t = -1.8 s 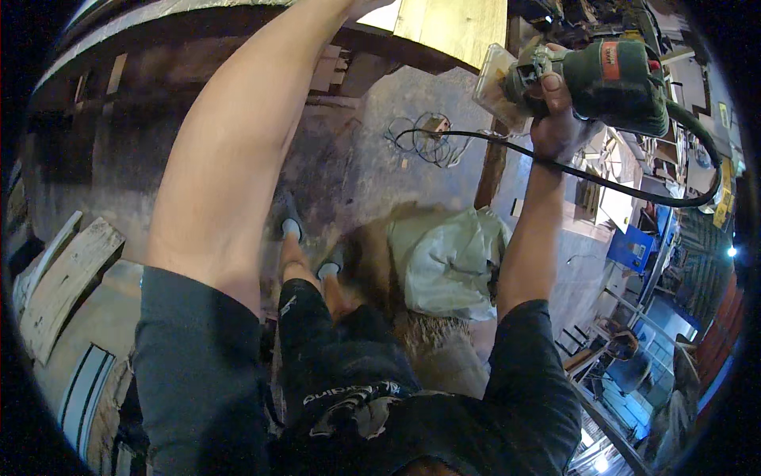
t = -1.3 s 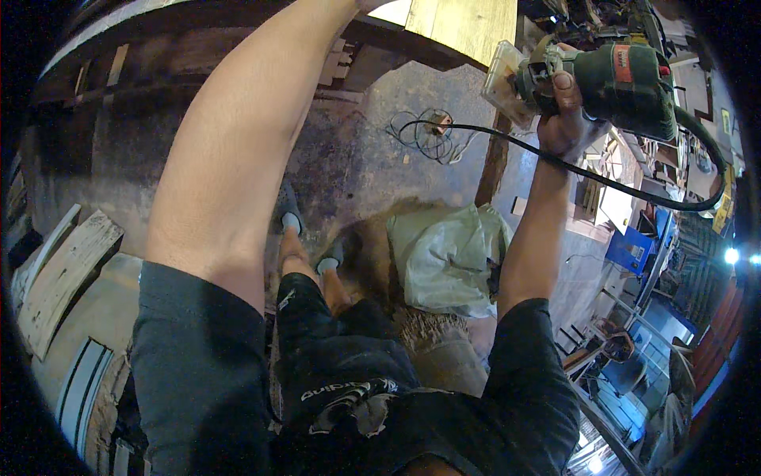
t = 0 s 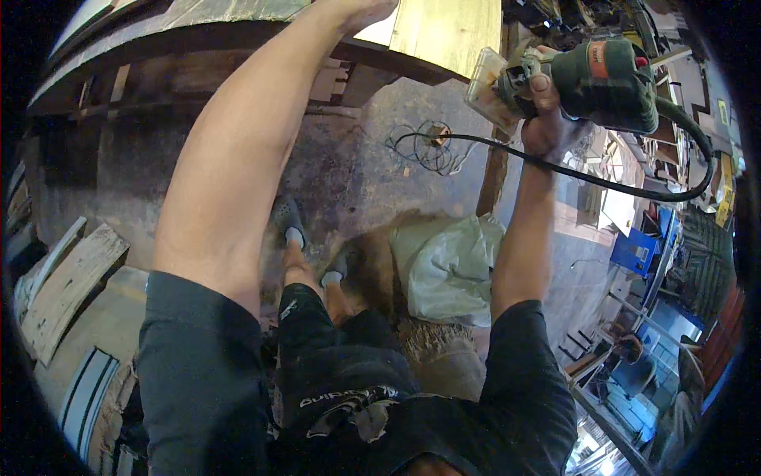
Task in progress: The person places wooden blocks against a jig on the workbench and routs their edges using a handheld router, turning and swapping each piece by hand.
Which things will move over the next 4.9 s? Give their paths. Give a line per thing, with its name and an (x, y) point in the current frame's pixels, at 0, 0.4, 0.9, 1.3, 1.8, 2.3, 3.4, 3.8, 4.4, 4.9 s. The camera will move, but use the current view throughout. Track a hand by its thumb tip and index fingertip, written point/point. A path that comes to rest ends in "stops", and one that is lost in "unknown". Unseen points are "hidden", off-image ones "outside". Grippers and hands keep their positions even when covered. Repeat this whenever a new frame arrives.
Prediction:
green handheld router: (579, 81) (576, 72) (572, 55) (572, 47) (574, 42) (569, 26) outside outside outside outside
right hand: (531, 71)/(556, 51) (528, 64)/(551, 48) (521, 51)/(544, 40) (522, 45)/(540, 35) (523, 34)/(546, 22) (520, 16)/(544, 5) outside outside outside outside

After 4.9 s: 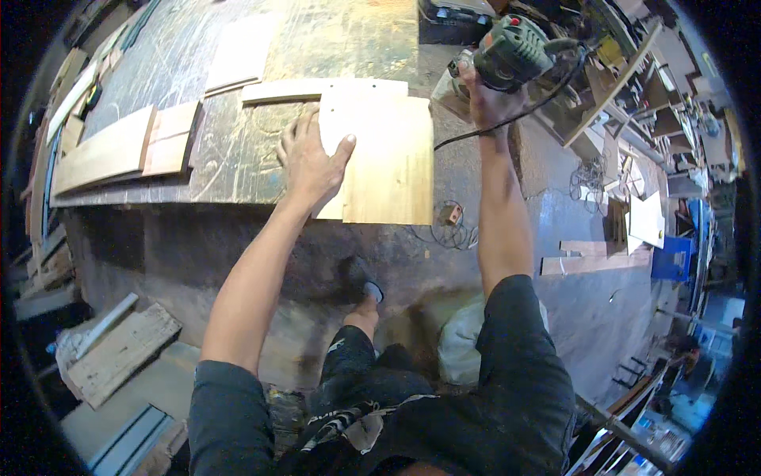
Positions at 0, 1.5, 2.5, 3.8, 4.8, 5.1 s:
green handheld router: (504, 57) (634, 257) (626, 245) (593, 210) (535, 156) (534, 150)
pale yellow wooden board: (388, 161) (462, 162) (424, 156) (415, 134) (413, 144) (413, 144)
left hand: (349, 141)/(319, 112) (430, 205)/(425, 162) (390, 189)/(396, 134) (381, 116)/(344, 84) (346, 94)/(309, 96) (345, 94)/(311, 96)
right hand: (478, 68)/(509, 52) (603, 239)/(642, 228) (581, 225)/(623, 208) (544, 209)/(579, 180) (497, 167)/(514, 139) (502, 158)/(519, 134)

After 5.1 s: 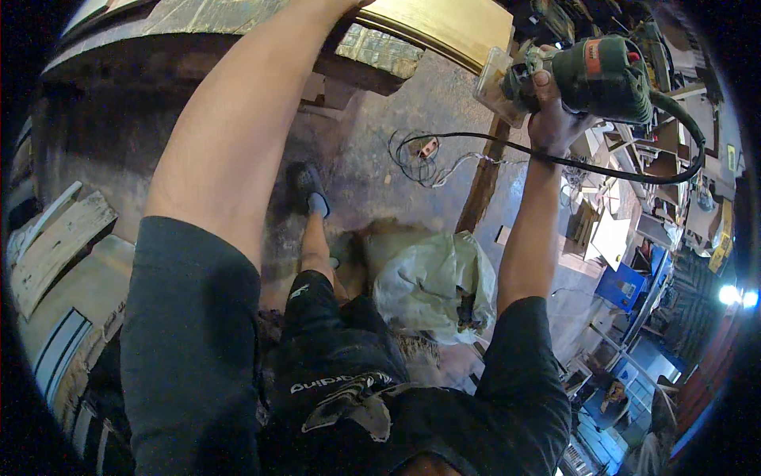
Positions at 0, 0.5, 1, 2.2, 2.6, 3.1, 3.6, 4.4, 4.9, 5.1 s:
green handheld router: (580, 80) (582, 76) (578, 72) (579, 46) (578, 36) (574, 24) (572, 15) (571, 0) (640, 60) (667, 146)
pale yellow wooden board: (442, 21) (442, 21) (442, 21) (442, 21) (442, 21) (442, 21) (442, 21) (442, 21) (442, 21) (461, 19)
left hand: outside outside outside outside outside outside outside outside outside (443, 1)/outside
right hand: (543, 70)/(565, 59) (542, 64)/(561, 54) (538, 61)/(558, 50) (528, 39)/(544, 33) (527, 26)/(547, 22) (527, 18)/(547, 13) (531, 5)/(551, 2) outside (609, 30)/(635, 42) (649, 116)/(669, 130)

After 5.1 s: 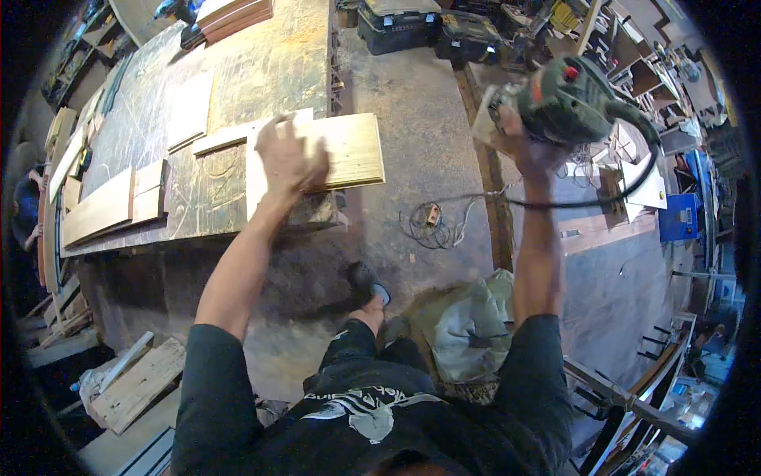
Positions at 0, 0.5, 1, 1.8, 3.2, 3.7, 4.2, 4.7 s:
green handheld router: (553, 105) (639, 192) (619, 215) (422, 199) (384, 189) (380, 191) (374, 184) (377, 169)
pale yellow wooden board: (338, 151) (332, 181) (304, 161) (305, 184) (303, 207) stops
left hand: (326, 139)/(296, 112) (364, 244)/(386, 222) (339, 228)/(348, 203) (275, 144)/(247, 146) (269, 145)/(255, 142) (270, 152)/(256, 146) (269, 150)/(252, 144) (277, 152)/(253, 149)
right hand: (513, 100)/(547, 85) (596, 175)/(635, 164) (565, 204)/(619, 184) (369, 229)/(385, 192) (356, 207)/(370, 170) (350, 210)/(366, 173) (344, 209)/(357, 167) (343, 198)/(361, 160)

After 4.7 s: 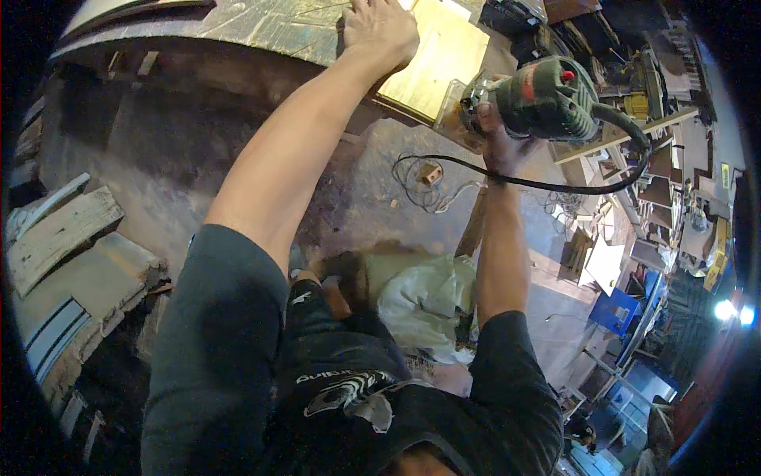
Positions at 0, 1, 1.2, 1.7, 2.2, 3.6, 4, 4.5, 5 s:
green handheld router: (533, 101) (527, 76) (529, 75) (532, 66) (536, 62) (550, 37) (640, 162) (639, 259) (635, 245)
pale yellow wooden board: (435, 64) (435, 64) (435, 64) (435, 64) (435, 64) (435, 64) (451, 87) (457, 130) (467, 97)
left hand: (410, 14)/outside (397, 29)/(370, 6) (397, 29)/(371, 10) (395, 37)/(367, 14) (400, 45)/(372, 20) (402, 44)/(375, 21) (453, 103)/(417, 35) (427, 164)/(482, 121) (421, 122)/(472, 97)
right hand: (483, 100)/(513, 83) (475, 84)/(498, 58) (476, 82)/(502, 56) (480, 70)/(504, 48) (489, 62)/(511, 49) (516, 25)/(548, 19) (631, 153)/(648, 161) (618, 232)/(649, 245) (604, 226)/(638, 221)

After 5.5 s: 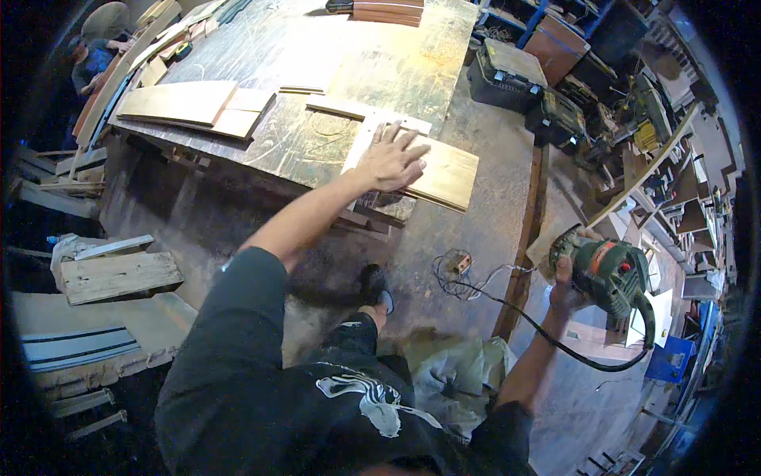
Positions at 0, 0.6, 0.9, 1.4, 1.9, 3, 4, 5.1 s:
green handheld router: (601, 270) (536, 231) (523, 206) (520, 190) (523, 187) (514, 174) (516, 150) (518, 131)
left hand: (421, 170)/(419, 139) (393, 129)/(367, 118) (393, 125)/(371, 113) (392, 124)/(374, 116) (389, 126)/(375, 116) stops
right hand: (565, 252)/(604, 243) (500, 223)/(530, 206) (479, 216)/(503, 197) (495, 196)/(510, 183) (497, 192)/(509, 178) (483, 182)/(502, 168) (482, 160)/(497, 146) (487, 139)/(503, 129)

